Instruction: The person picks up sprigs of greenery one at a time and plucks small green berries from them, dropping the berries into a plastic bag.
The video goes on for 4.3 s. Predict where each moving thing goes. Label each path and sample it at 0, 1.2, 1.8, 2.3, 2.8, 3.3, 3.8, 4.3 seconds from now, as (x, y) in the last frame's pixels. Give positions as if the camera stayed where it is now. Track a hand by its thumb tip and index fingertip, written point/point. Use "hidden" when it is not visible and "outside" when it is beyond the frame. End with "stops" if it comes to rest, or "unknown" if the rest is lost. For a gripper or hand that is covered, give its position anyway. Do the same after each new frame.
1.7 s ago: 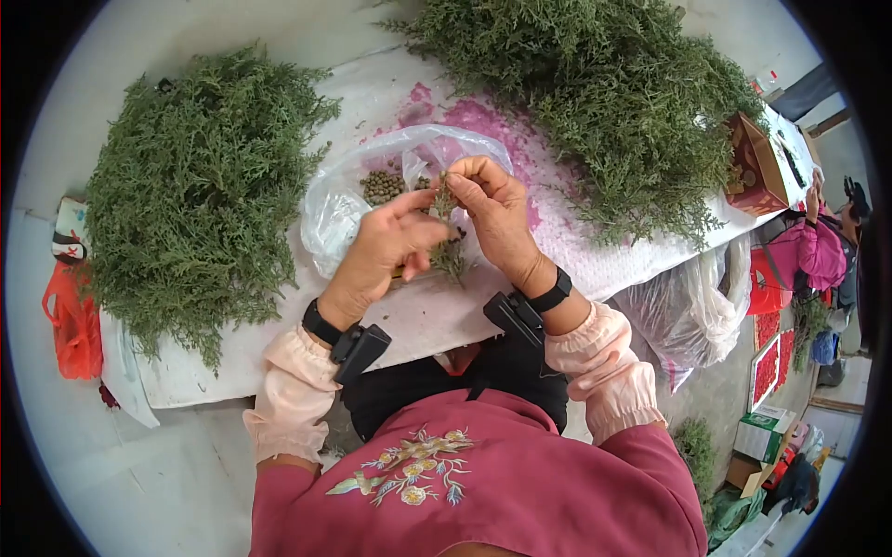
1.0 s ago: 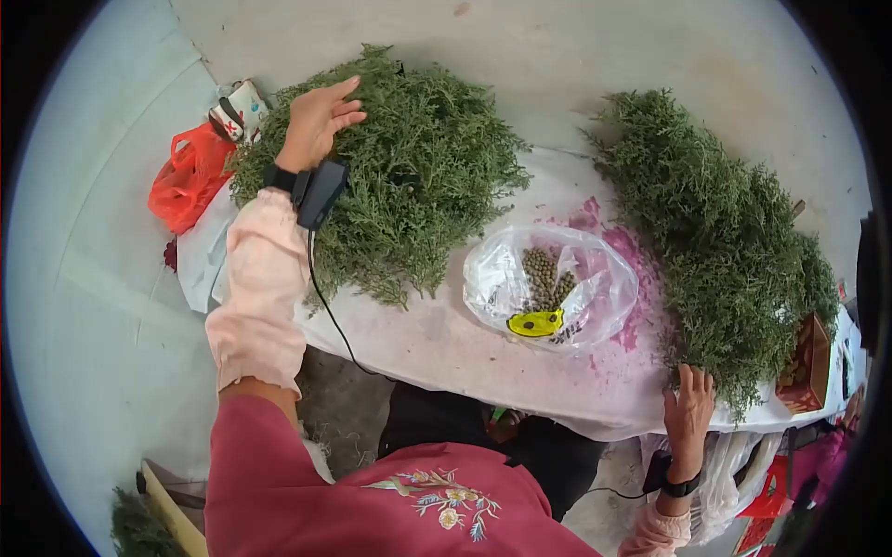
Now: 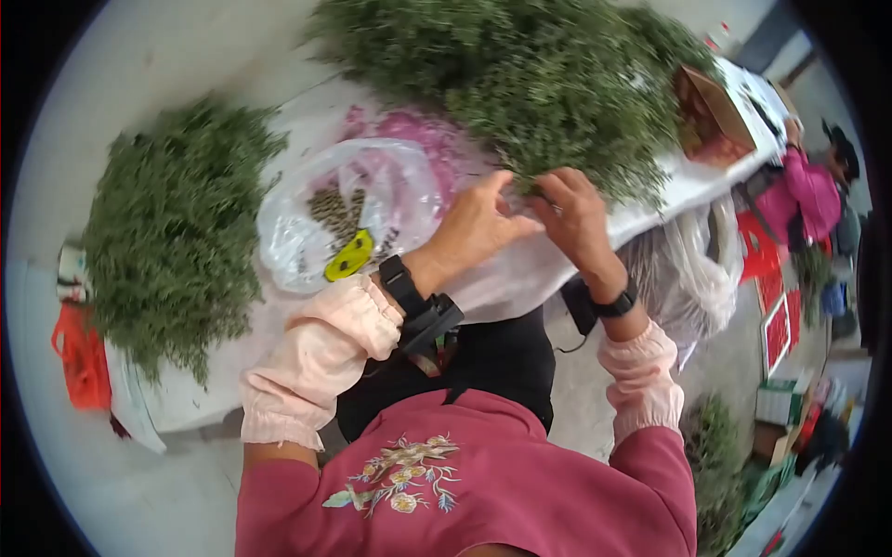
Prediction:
small green cypress sprig: (530, 188) (445, 190) (354, 218) (359, 223) stops
left hand: (531, 221)/(521, 196) (379, 199)/(386, 188) (345, 211)/(337, 184) (346, 212)/(332, 188) (337, 226)/(337, 213) (332, 225)/(337, 220) (325, 204)/(333, 198) (329, 204)/(337, 200)
right hand: (541, 202)/(541, 184) (534, 218)/(542, 186) (347, 212)/(346, 200) (346, 201)/(343, 199) (352, 204)/(352, 203) stops

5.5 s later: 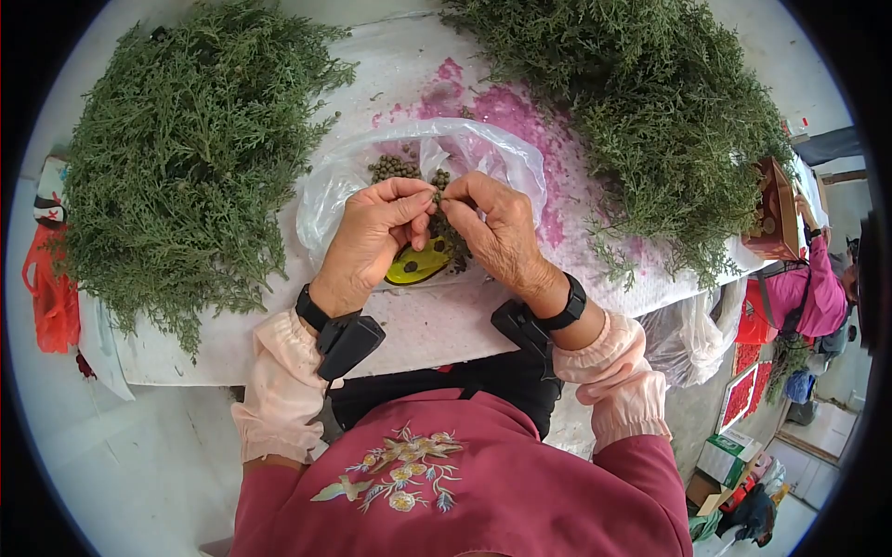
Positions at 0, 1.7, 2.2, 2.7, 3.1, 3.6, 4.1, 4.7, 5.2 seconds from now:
small green cypress sprig: (452, 237) (455, 238) (453, 238) (453, 239) (453, 240) (454, 237) (373, 209) hidden hidden

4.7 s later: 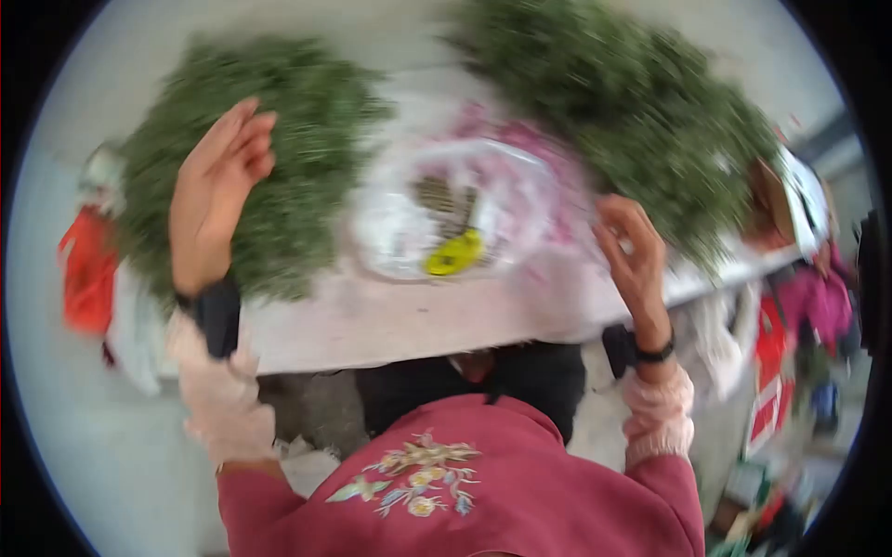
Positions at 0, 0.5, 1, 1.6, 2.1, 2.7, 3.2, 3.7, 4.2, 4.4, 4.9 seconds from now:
slender green cypress sprig: (612, 244) (611, 243) (573, 278) (553, 291) (496, 264) (478, 243) stops
left hand: (227, 122)/(251, 107) (562, 241)/(564, 242) (577, 245)/(576, 250) (550, 264)/(551, 261) (448, 215)/(449, 200) (436, 222)/(440, 216) (444, 187)/(452, 188) stops
right hand: (600, 227)/(603, 210) (615, 255)/(618, 242) (600, 270)/(602, 252) (565, 239)/(559, 234) (485, 218)/(481, 219) (471, 202)/(471, 205) (465, 209)/(463, 210) (466, 207)/(462, 204) stops

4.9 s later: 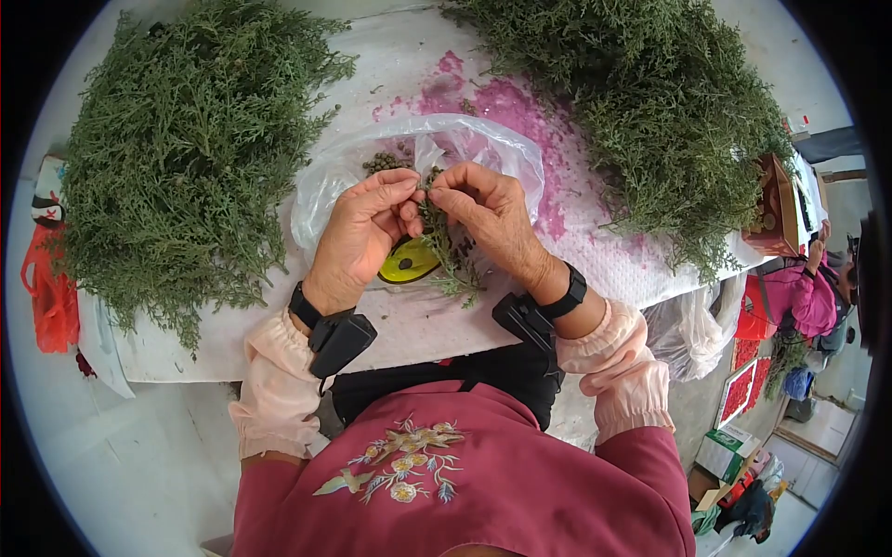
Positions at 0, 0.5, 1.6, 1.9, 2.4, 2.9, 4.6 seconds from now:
left hand: (402, 181)/(414, 174) (402, 182)/(415, 174) (413, 187)/(424, 183) (415, 188)/(425, 184) (420, 191)/(426, 187) unknown

